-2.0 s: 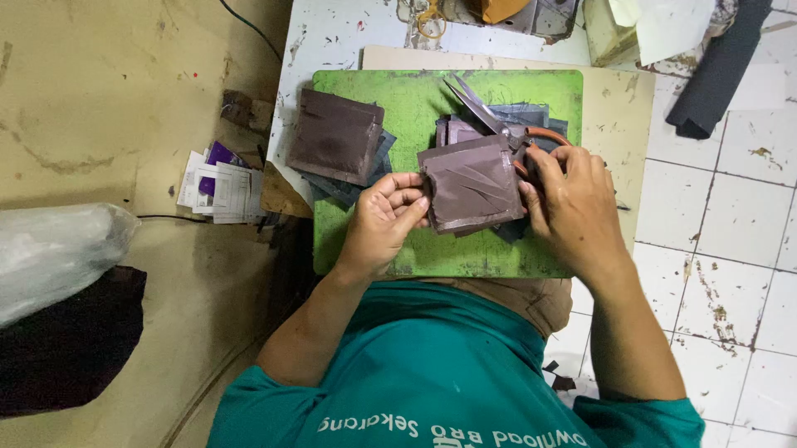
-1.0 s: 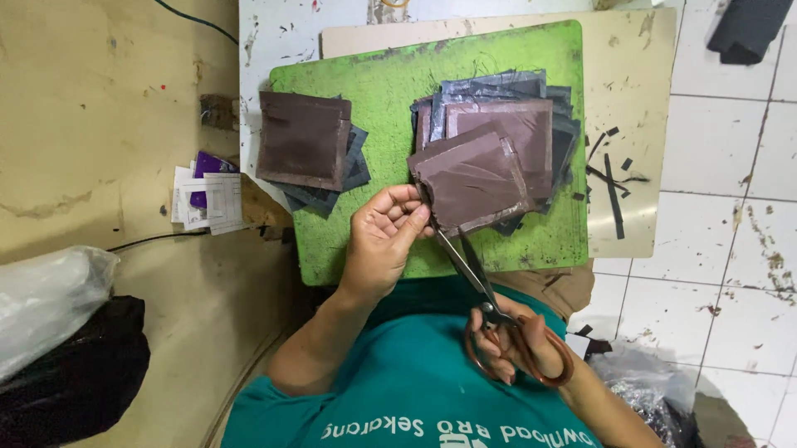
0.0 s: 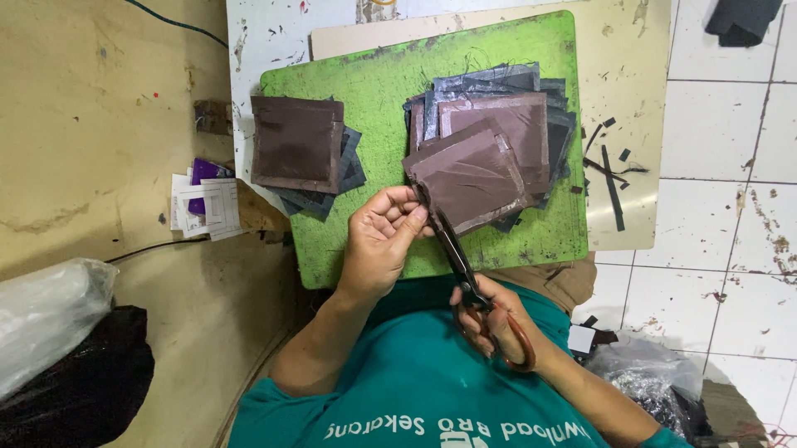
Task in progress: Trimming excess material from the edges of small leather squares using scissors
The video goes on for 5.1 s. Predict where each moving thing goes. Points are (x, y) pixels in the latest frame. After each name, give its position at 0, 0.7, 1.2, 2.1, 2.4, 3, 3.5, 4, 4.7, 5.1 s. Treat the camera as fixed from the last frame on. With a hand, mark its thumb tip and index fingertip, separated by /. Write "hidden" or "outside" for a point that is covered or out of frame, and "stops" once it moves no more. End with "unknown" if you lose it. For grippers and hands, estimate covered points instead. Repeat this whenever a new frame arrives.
brown leather square: (466, 178) (470, 183) (469, 187) (472, 198) (471, 199) (472, 204) (472, 210) stops
left hand: (425, 211)/(424, 197) (427, 211)/(426, 197) (426, 216)/(428, 202) (423, 212)/(432, 209) (423, 214)/(432, 208) (417, 207)/(422, 212) (418, 206)/(425, 214) (421, 208)/(429, 213) stops

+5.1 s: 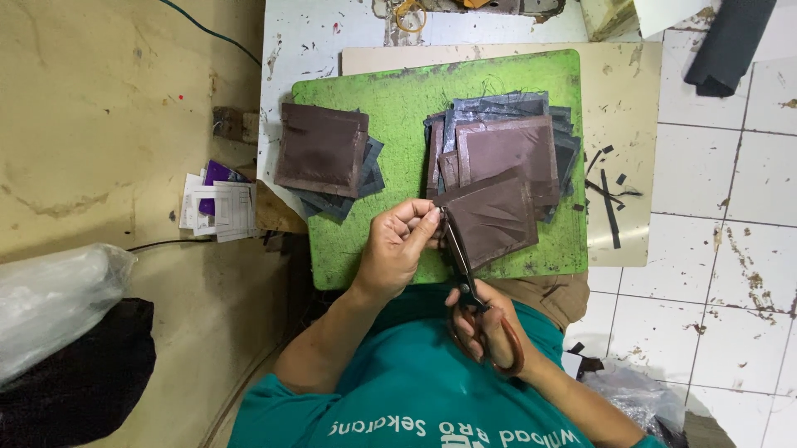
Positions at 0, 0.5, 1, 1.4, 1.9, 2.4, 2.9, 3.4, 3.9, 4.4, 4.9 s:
orange-handled scissors: (474, 299) (520, 290) (482, 243) (522, 239) (488, 242) (524, 221) (508, 225) (494, 297) (475, 298) (475, 300) (547, 247)
brown leather square: (487, 219) (482, 223) (478, 222) (477, 229) (474, 240) (479, 235) (484, 227) (480, 225) (483, 223) (485, 224) (478, 222)
left hand: (438, 215)/(450, 221) (437, 216)/(443, 223) (437, 218)/(445, 215) (447, 233)/(456, 227) (456, 249)/(462, 241) (461, 248)/(465, 240) (460, 248)/(465, 239) (434, 221)/(439, 216) (435, 222)/(440, 220) (438, 223)/(446, 219) (431, 218)/(436, 207)
right hand: (495, 311)/(445, 304) (555, 308)/(497, 304) (455, 257)/(486, 230) (475, 240)/(496, 223) (472, 246)/(480, 234) (479, 238)/(498, 220) (480, 242)/(496, 221) (526, 305)/(469, 308) (513, 302)/(455, 313) (506, 305)/(451, 313) (497, 259)/(508, 246)

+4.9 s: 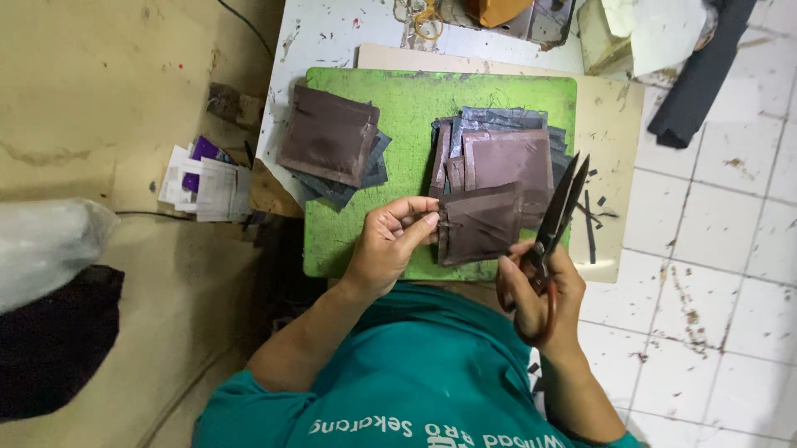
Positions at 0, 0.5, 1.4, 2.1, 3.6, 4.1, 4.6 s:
orange-handled scissors: (542, 253) (508, 225) (538, 216) (553, 220) (574, 227) (634, 290) (524, 317)
brown leather square: (479, 224) (467, 239) (488, 240) (517, 226) (513, 239) (541, 257) (529, 236)
left hand: (435, 215)/(440, 206) (451, 233)/(459, 219) (474, 229)/(479, 225) (499, 240)/(512, 234) (492, 238)/(498, 233) (523, 275)/(534, 275) (497, 228)/(503, 226)
right hand: (494, 261)/(505, 250) (462, 224)/(487, 202) (494, 227)/(513, 209) (509, 236)/(531, 218) (523, 238)/(543, 219) (570, 276)/(599, 272) (562, 328)/(495, 323)

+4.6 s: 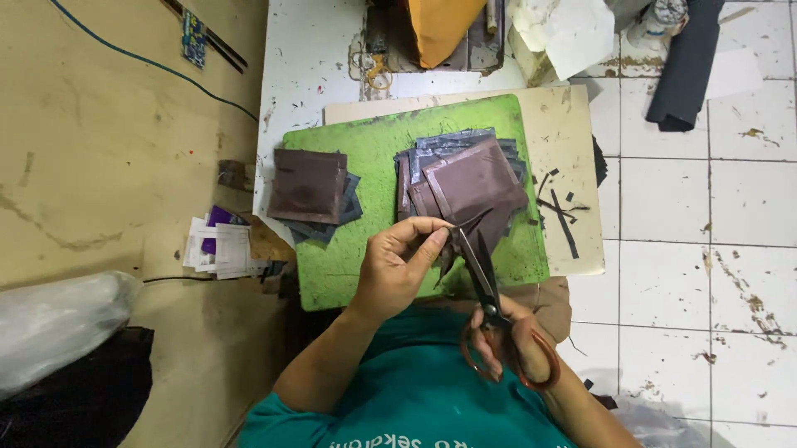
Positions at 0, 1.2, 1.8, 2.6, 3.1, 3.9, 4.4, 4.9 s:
orange-handled scissors: (493, 315) (481, 319) (478, 320) (488, 319) (509, 323) (514, 325) (544, 267) (496, 265)
brown leather square: (476, 238) (472, 237) (475, 240) (478, 243) (477, 245) (477, 246) (471, 267) (463, 265)
left hand: (445, 235)/(453, 233) (446, 244)/(455, 235) (445, 244)/(455, 236) (449, 245)/(457, 243) (447, 248)/(459, 240) (449, 250)/(462, 244) (459, 257)/(469, 261) (451, 260)/(459, 258)
right hand: (525, 319)/(471, 326) (515, 327)/(462, 336) (514, 327)/(460, 335) (511, 325)/(464, 337) (542, 324)/(489, 347) (523, 329)/(495, 344) (491, 271)/(507, 245) (486, 271)/(480, 249)

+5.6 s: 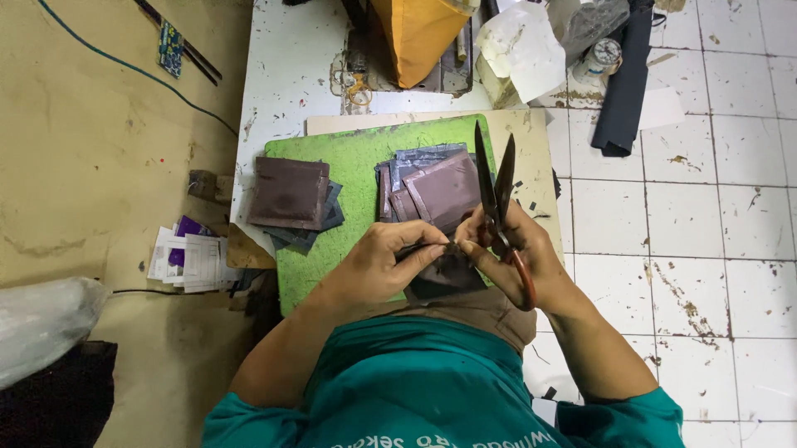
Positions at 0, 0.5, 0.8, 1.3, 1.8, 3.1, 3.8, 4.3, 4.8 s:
orange-handled scissors: (498, 228) (498, 226) (494, 245) (501, 281) (491, 314) (488, 305) (486, 323) stops
brown leather square: (446, 270) (448, 274) (450, 278) (447, 285) (447, 294) stops
left hand: (440, 245)/(456, 247) (432, 247)/(449, 260) (439, 254)/(451, 277) (437, 252)/(446, 276) (437, 267)/(444, 286) (429, 273)/(445, 281) stops
right hand: (460, 243)/(462, 229) (460, 242)/(465, 225) (463, 250)/(469, 233) (473, 279)/(481, 268) (472, 320)/(473, 296) (475, 311)/(481, 292) (471, 329)/(463, 310) (468, 330)/(464, 305) (471, 328)/(463, 316)

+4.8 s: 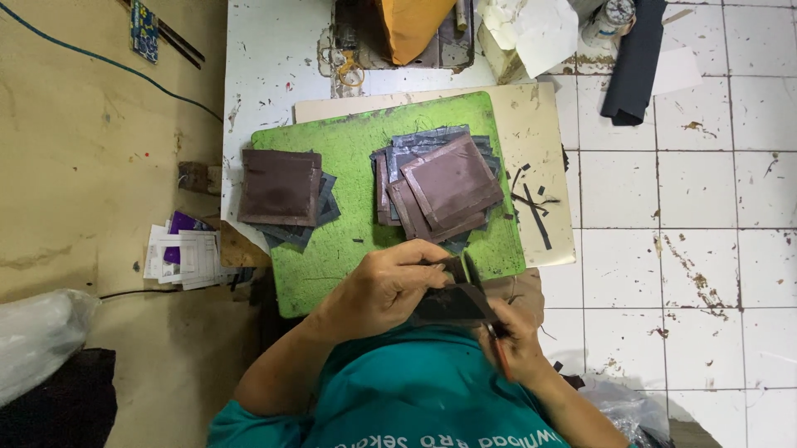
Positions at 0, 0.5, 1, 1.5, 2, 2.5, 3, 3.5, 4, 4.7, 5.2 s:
orange-handled scissors: (492, 321) (543, 276) (515, 273) (519, 257) (505, 249) (491, 237) (506, 228) (544, 219) (554, 224) (540, 226) (531, 225)
brown leather square: (451, 299) (454, 291) (457, 280) (446, 275) (440, 278) (446, 288) (457, 272) (478, 261) (490, 263) (478, 268) (471, 261)
left hand: (432, 274)/(447, 285) (438, 273)/(451, 286) (440, 265)/(449, 241) (427, 262)/(442, 251) (434, 264)/(442, 249) (432, 263)/(438, 262) (445, 247)/(447, 248) (459, 215)/(458, 197) (477, 243)/(481, 236) stops
right hand: (476, 326)/(467, 313) (507, 283)/(509, 268) (472, 276)/(492, 264) (473, 258)/(495, 248) (461, 256)/(481, 241) (455, 257)/(468, 238) (468, 244)/(482, 228) (491, 232)/(510, 217) (506, 238)/(530, 218) (499, 243)/(515, 225) (481, 244)/(499, 221)

